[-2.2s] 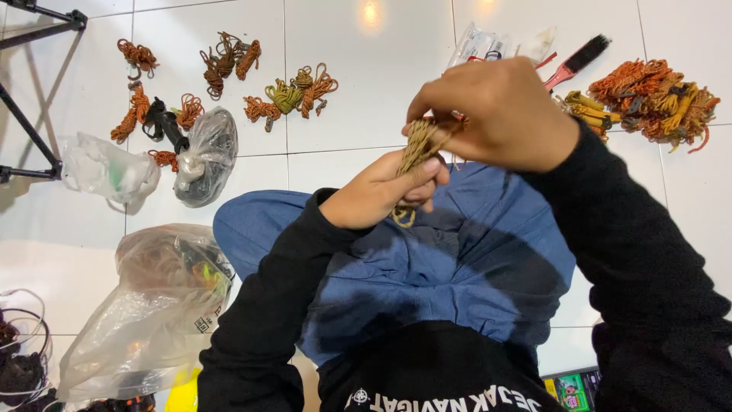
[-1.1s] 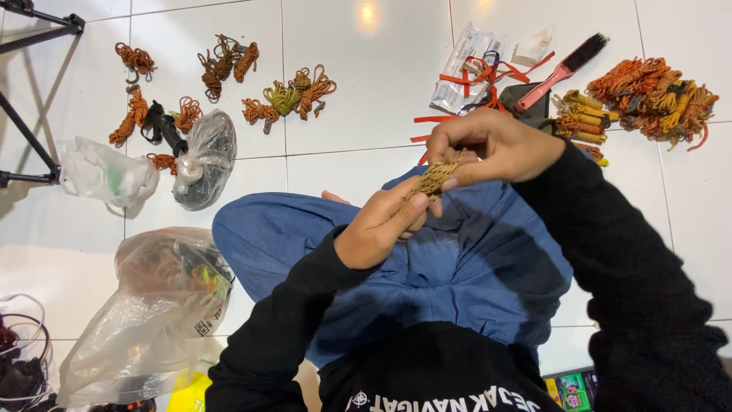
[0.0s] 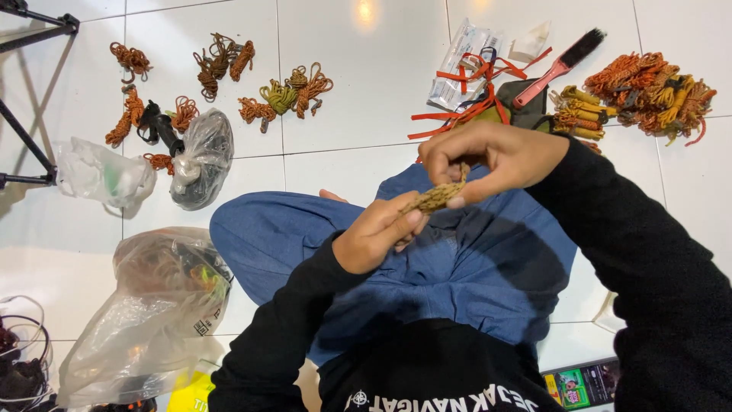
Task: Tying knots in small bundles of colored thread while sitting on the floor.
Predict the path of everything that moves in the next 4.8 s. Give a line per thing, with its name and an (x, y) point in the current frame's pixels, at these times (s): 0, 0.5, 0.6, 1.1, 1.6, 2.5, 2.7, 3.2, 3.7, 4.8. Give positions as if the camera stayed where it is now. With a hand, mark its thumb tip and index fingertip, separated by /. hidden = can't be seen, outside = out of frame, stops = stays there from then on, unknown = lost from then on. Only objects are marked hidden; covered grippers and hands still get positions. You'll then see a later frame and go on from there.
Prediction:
tan cord bundle: (430, 200) (427, 216) (417, 211) (412, 203) (398, 195) (416, 197) (416, 198) (425, 210) (421, 215) (370, 132)
left hand: (419, 207)/(423, 230) (427, 223)/(411, 227) (423, 216)/(410, 217) (416, 209)/(419, 199) (411, 181)/(417, 183) (408, 193)/(419, 224) (412, 197)/(423, 225) (423, 215)/(435, 225) (412, 207)/(429, 232) (357, 125)/(381, 146)
right hand: (447, 206)/(450, 197) (443, 211)/(452, 213) (432, 200)/(442, 200) (413, 184)/(426, 184) (404, 167)/(415, 160) (432, 184)/(437, 193) (429, 179)/(442, 189) (440, 232)/(416, 201) (430, 216)/(427, 203) (401, 140)/(407, 144)

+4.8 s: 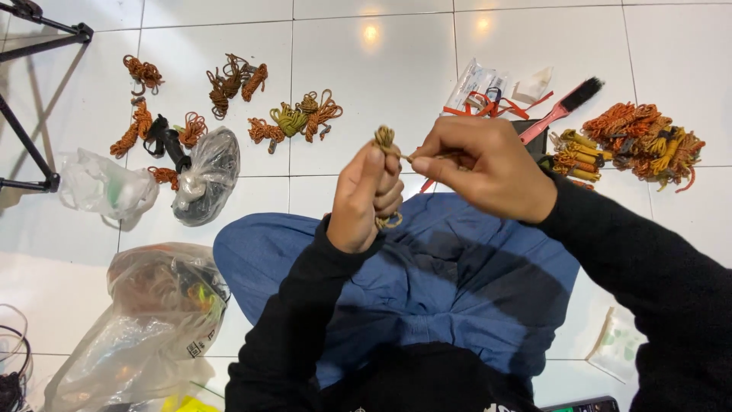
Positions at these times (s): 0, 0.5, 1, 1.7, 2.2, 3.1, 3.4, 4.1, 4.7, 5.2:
tan cord bundle: (385, 154) (406, 182) (413, 196) (440, 211) (438, 217) (439, 215) (443, 214) (430, 218) (420, 220) (411, 225)
left hand: (373, 147)/(395, 168) (394, 177)/(408, 205) (415, 194)/(412, 207) (423, 211)/(458, 225) (416, 206)/(436, 245) (425, 202)/(425, 197) (437, 211)/(439, 217) (429, 218)/(421, 221) (420, 226)/(415, 217) (400, 223)/(415, 246)
right hand: (417, 165)/(422, 169) (421, 172)/(428, 177) (414, 184)/(423, 184) (442, 222)/(451, 220) (448, 224)/(435, 203) (445, 213)/(439, 205) (448, 209)/(442, 201) (439, 211)/(433, 205) (422, 221)/(424, 216) (415, 230)/(419, 226)

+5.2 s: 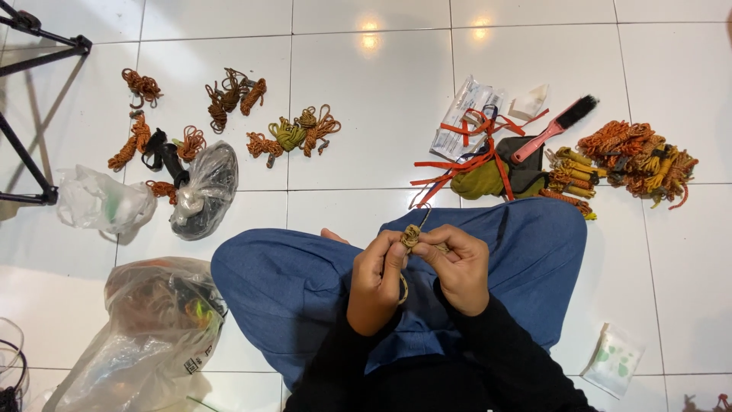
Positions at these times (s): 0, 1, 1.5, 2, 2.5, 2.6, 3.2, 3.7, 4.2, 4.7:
tan cord bundle: (409, 240) (413, 236) (405, 250) (402, 257) (410, 238) (409, 242) (424, 235) (429, 243) (437, 257) (424, 263)
left hand: (399, 239)/(414, 262) (417, 252)/(403, 235) (402, 240)/(390, 256) (406, 245)/(392, 258) (402, 242)/(416, 261) (395, 245)/(413, 269) (434, 249)/(424, 244) (420, 241)/(430, 268) (425, 254)/(412, 281) (417, 257)/(443, 281)
right hand: (413, 244)/(417, 240) (407, 242)/(419, 234) (407, 231)/(398, 233) (415, 233)/(399, 237) (414, 238)/(408, 238) (417, 241)/(395, 233) (433, 238)/(438, 237) (438, 232)/(422, 238) (443, 257)/(426, 248) (431, 252)/(420, 251)

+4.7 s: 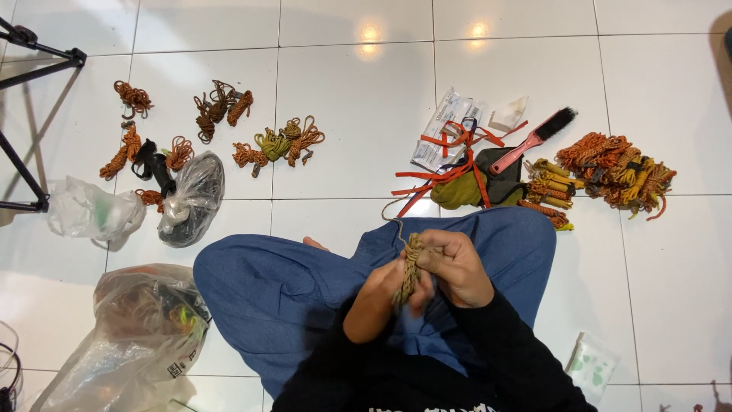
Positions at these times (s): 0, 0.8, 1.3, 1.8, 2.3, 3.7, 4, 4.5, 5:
tan cord bundle: (409, 267) (410, 257) (416, 263) (416, 250) (405, 248) (410, 264) (401, 263) (402, 257) (397, 239)
left hand: (402, 260)/(428, 284) (398, 247)/(412, 275) (407, 257)/(426, 283) (409, 257)/(421, 278) (392, 244)/(392, 272) (405, 262)/(400, 267) (394, 258)/(380, 248) (398, 280)/(422, 263) (397, 251)/(399, 215)
right hand: (417, 256)/(406, 255) (419, 256)/(399, 242) (421, 265)/(427, 258) (426, 253)/(426, 254) (416, 246)/(393, 238) (412, 264)/(422, 263) (404, 259)/(401, 253) (413, 247)/(406, 245) (396, 242)/(397, 229)

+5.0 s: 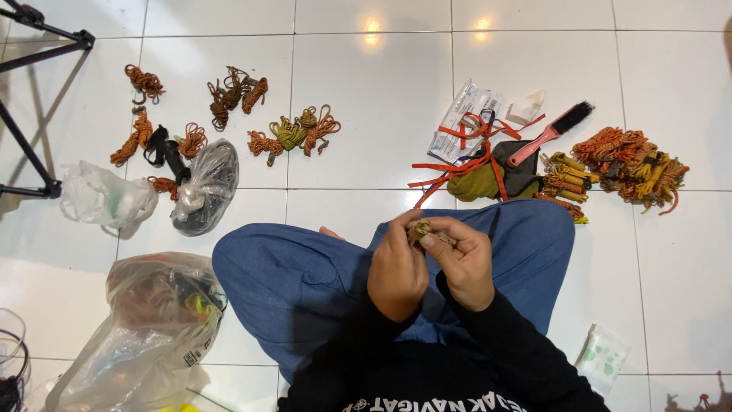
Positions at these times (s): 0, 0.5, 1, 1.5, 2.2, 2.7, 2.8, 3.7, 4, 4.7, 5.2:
tan cord bundle: (417, 233) (428, 239) (421, 234) (427, 234) (434, 241) (431, 255) (436, 261) (433, 256) (432, 257) (422, 249) (433, 267)
left hand: (416, 246)/(419, 209) (436, 263)/(427, 254) (427, 242)/(420, 206) (428, 248)/(433, 252) (419, 241)/(422, 273) (415, 254)/(408, 285) (423, 261)/(414, 292) (417, 254)/(428, 284) (419, 251)/(424, 283) (409, 252)/(417, 290) (421, 266)/(403, 298)
right hand: (418, 236)/(417, 223) (438, 226)/(431, 221) (425, 235)/(421, 223) (435, 234)/(428, 229) (449, 240)/(444, 236) (438, 254)/(422, 245) (441, 257)/(423, 249) (440, 263)/(417, 248) (437, 256)/(423, 246) (429, 252)/(409, 254) (439, 270)/(421, 260)

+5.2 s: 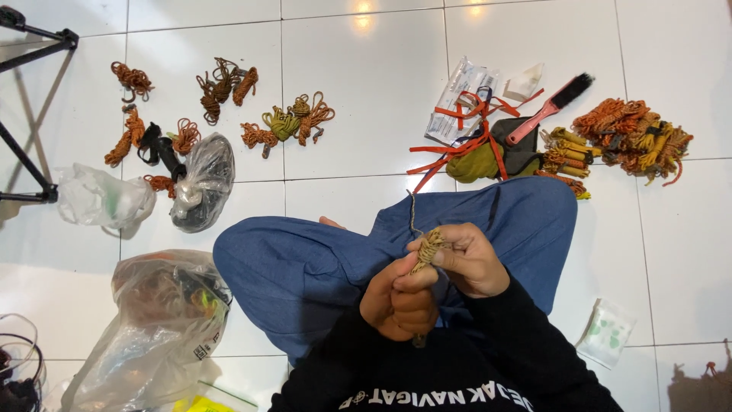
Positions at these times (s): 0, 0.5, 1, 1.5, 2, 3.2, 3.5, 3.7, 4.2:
tan cord bundle: (427, 253) (421, 261) (405, 279) (393, 274) (394, 226) (399, 223) (398, 226) (403, 227) (408, 232)
left hand: (413, 254)/(397, 287) (411, 259)/(411, 286) (396, 277)/(381, 298) (392, 263)/(391, 301) (397, 238)/(396, 208) (398, 239)/(412, 241) (398, 234)/(409, 257) (393, 235)/(400, 264) (402, 245)/(421, 241)
right hand: (433, 256)/(414, 247) (429, 252)/(418, 251) (412, 276)/(396, 276) (409, 263)/(393, 255) (399, 225)/(394, 208) (403, 227)/(391, 223) (403, 231)/(390, 226) (411, 231)/(398, 222) (412, 242)/(402, 235)

